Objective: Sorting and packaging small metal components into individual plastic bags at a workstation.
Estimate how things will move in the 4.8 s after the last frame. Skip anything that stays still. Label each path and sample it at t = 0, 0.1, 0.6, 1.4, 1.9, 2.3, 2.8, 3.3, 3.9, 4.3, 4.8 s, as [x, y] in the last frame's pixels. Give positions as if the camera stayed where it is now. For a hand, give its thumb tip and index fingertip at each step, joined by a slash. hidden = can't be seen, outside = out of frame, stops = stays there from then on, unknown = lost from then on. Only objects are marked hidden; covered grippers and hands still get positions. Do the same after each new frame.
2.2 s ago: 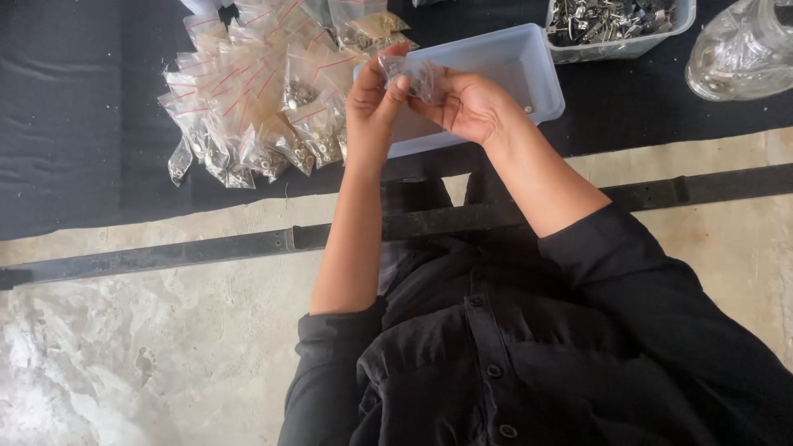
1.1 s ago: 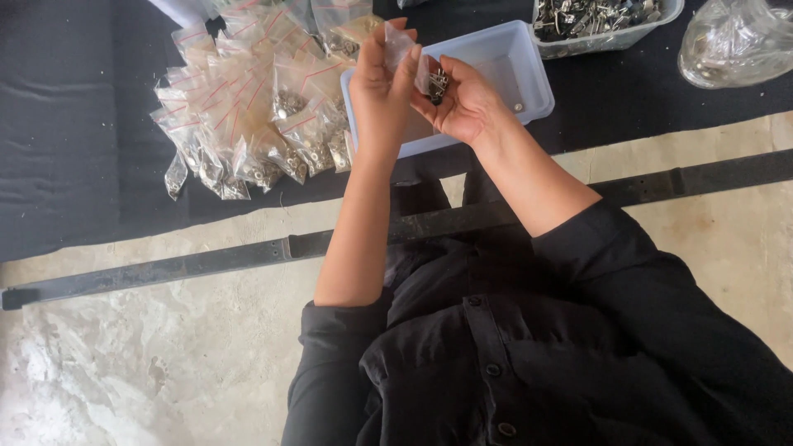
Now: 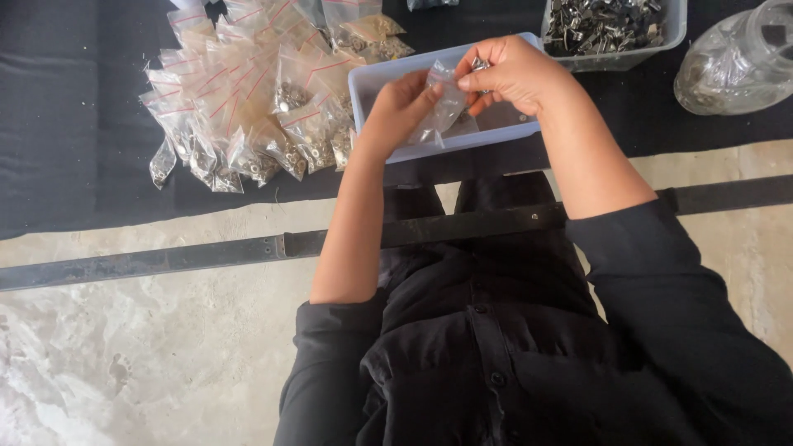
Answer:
small clear zip bag: [440, 102] [437, 103] [423, 94] [418, 96] [433, 96] [420, 90] [416, 88] [421, 87] [430, 91] [431, 99] [428, 105]
bunch of small metal clips: [480, 66] [478, 72] [473, 87] [467, 93] [483, 91] outside [591, 11] [553, 29] [500, 54] [444, 63] [453, 67]
small silver metal clip: hidden hidden hidden hidden hidden hidden hidden hidden [484, 50] [431, 76] hidden
left hand: [441, 85]/[449, 80] [438, 89]/[431, 114] [422, 85]/[431, 85] [422, 82]/[424, 85] [428, 83]/[450, 82] [420, 75]/[431, 82] [425, 79]/[417, 94] [427, 81]/[427, 84] [437, 88]/[433, 89] [440, 93]/[423, 104] [439, 93]/[431, 105]
right hand: [457, 86]/[457, 80] [454, 84]/[453, 79] [462, 64]/[451, 61] [455, 71]/[447, 73] [459, 75]/[463, 71] [588, 18]/outside [587, 29]/[576, 17] [607, 0]/outside [490, 47]/[477, 46] [432, 77]/[422, 69] [429, 86]/[421, 85]

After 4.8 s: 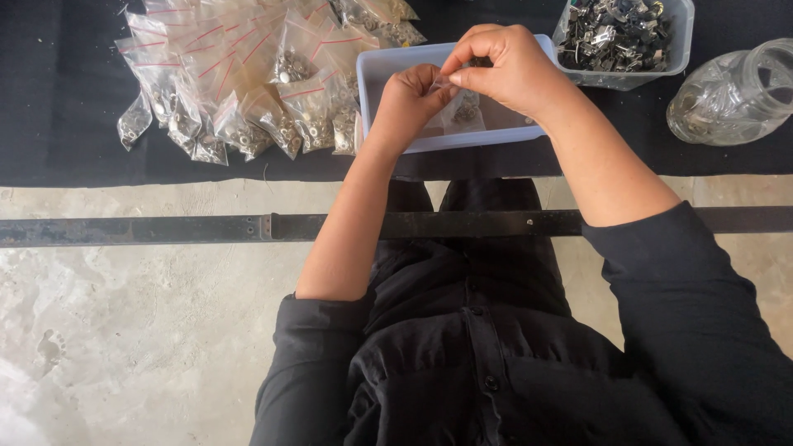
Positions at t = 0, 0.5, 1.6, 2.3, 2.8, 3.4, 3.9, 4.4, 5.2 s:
small clear zip bag: [446, 98] [438, 93] [439, 91] [414, 78] [395, 58] [453, 90] [457, 98] stops
bunch of small metal clips: [480, 62] [508, 83] hidden hidden hidden hidden hidden hidden hidden
small silver metal clip: hidden hidden hidden hidden hidden [484, 69] [462, 81] [466, 82] [471, 84]
left hand: [458, 87]/[448, 98] [446, 78]/[432, 85] [434, 71]/[431, 83] [394, 61]/[408, 45] [383, 60]/[362, 25] [446, 81]/[452, 75] [461, 95]/[471, 82] [460, 98]/[465, 98] [458, 91]/[469, 93]
right hand: [451, 78]/[444, 76] [497, 77]/[478, 75] [464, 138]/[451, 138] [445, 137]/[440, 141] [409, 130]/[398, 124] [492, 71]/[490, 79] [469, 76]/[488, 92] [471, 83]/[496, 98] [480, 86]/[485, 95]

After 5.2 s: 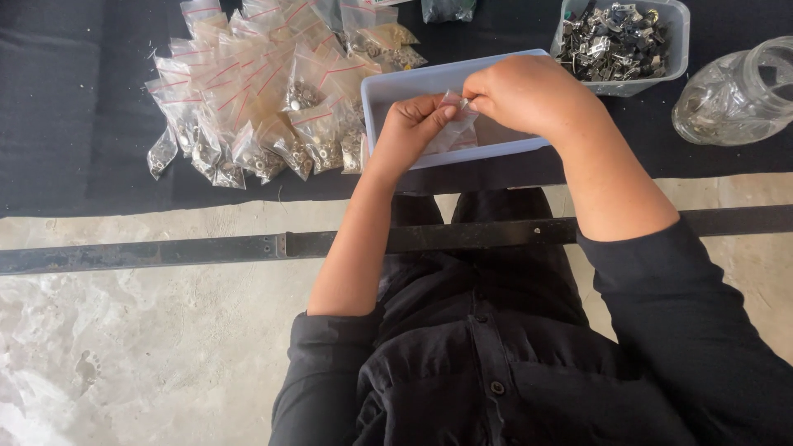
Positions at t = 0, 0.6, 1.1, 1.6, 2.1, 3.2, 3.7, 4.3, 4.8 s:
small silver metal clip: [466, 102] hidden hidden [473, 92] [471, 109] [490, 92] [474, 103] [458, 113] hidden
left hand: [454, 109]/[465, 111] [456, 114]/[459, 130] [462, 118]/[454, 134] [452, 111]/[441, 130] [457, 115]/[448, 114] [453, 109]/[457, 121] [457, 122]/[466, 102] [464, 121]/[467, 106] [458, 110]/[472, 111]
right hand: [475, 103]/[481, 111] [461, 121]/[477, 125] [473, 114]/[477, 122] [486, 95]/[484, 96] [482, 109]/[481, 113] [503, 91]/[500, 98] [492, 98]/[491, 106] [475, 104]/[477, 114] [470, 121]/[482, 131]

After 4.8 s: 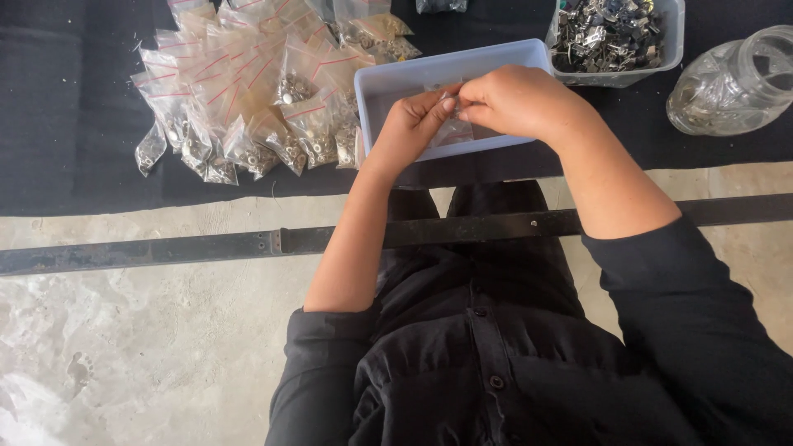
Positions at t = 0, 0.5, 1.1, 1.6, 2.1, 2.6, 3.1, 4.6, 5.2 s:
small clear zip bag: [454, 116] [455, 121] [456, 109] [461, 110] [464, 107] [464, 108] [466, 108] [470, 112] [454, 146]
left hand: [454, 103]/[468, 104] [456, 104]/[472, 102] [451, 95]/[455, 68] [586, 291]/[646, 240] [509, 220]/[556, 180] [393, 217]/[422, 193] [392, 229]/[422, 204] [463, 74]/[460, 12] [449, 141]/[478, 116]
right hand: [466, 114]/[478, 124] [464, 120]/[475, 124] [461, 107]/[488, 113] [476, 116]/[494, 125] [475, 118]/[492, 125] [477, 120]/[493, 126] [477, 122]/[491, 128] [488, 115]/[498, 115] [460, 123]/[457, 126]

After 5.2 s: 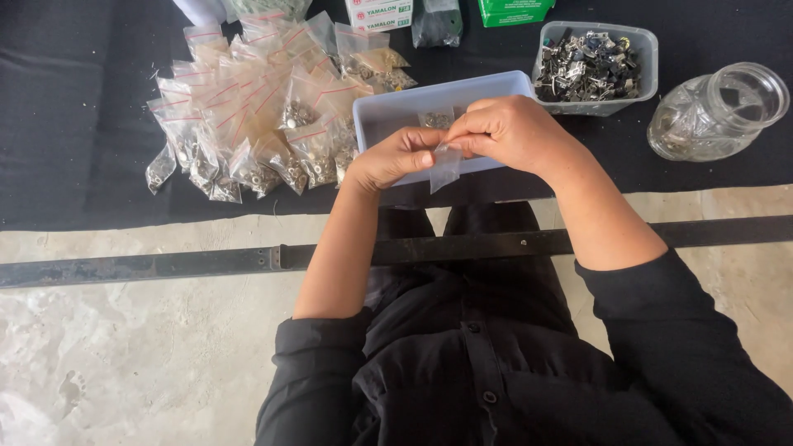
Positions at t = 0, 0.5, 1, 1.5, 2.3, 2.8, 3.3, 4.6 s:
small clear zip bag: [445, 165] [442, 134] [445, 126] [452, 139] [450, 145] [447, 147] [446, 150] [453, 135]
left hand: [440, 160]/[468, 138] [439, 148]/[452, 124] [440, 132]/[460, 110] [449, 146]/[461, 136] [467, 152]/[474, 141] [450, 162]/[463, 129] [453, 168]/[463, 132] [455, 150]/[465, 121]
right hand: [450, 144]/[447, 147] [478, 114]/[477, 109] [498, 88]/[490, 83] [466, 140]/[460, 138] [466, 139]/[458, 142] [464, 149]/[452, 150] [460, 168]/[450, 165] [478, 116]/[454, 121]

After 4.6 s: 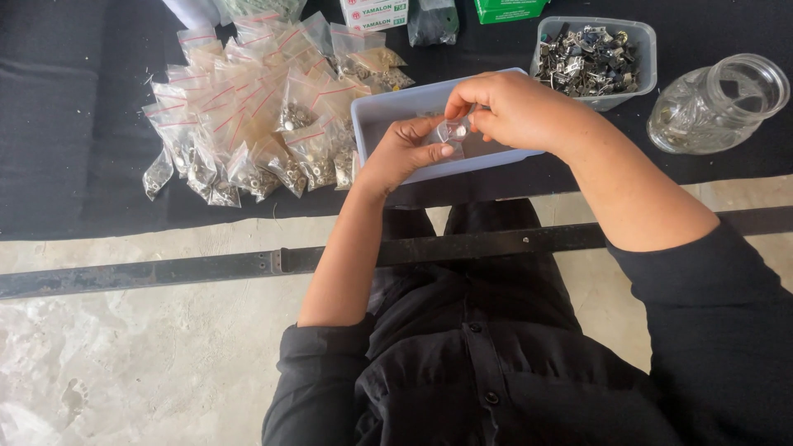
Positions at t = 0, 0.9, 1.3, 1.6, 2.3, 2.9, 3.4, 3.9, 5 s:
small clear zip bag: [452, 135] [446, 134] [444, 135] [448, 133] [440, 137] stops
silver metal presser foot: hidden hidden hidden hidden [573, 61] [588, 54] [597, 60] [542, 91] [600, 50]
left hand: [454, 150]/[464, 120] [446, 141]/[454, 109] [441, 133]/[457, 105] [449, 122]/[458, 111] [441, 128]/[442, 128] [437, 114]/[437, 114] [428, 117]/[428, 131] [431, 120]/[434, 127] [431, 119]/[437, 124]
right hand: [477, 115]/[453, 121] [466, 109]/[453, 117] [463, 115]/[457, 117] [463, 126]/[463, 124] [571, 67]/[571, 50] [589, 57]/[594, 48] [603, 45]/[607, 40] [554, 83]/[541, 84] [605, 34]/[607, 37]

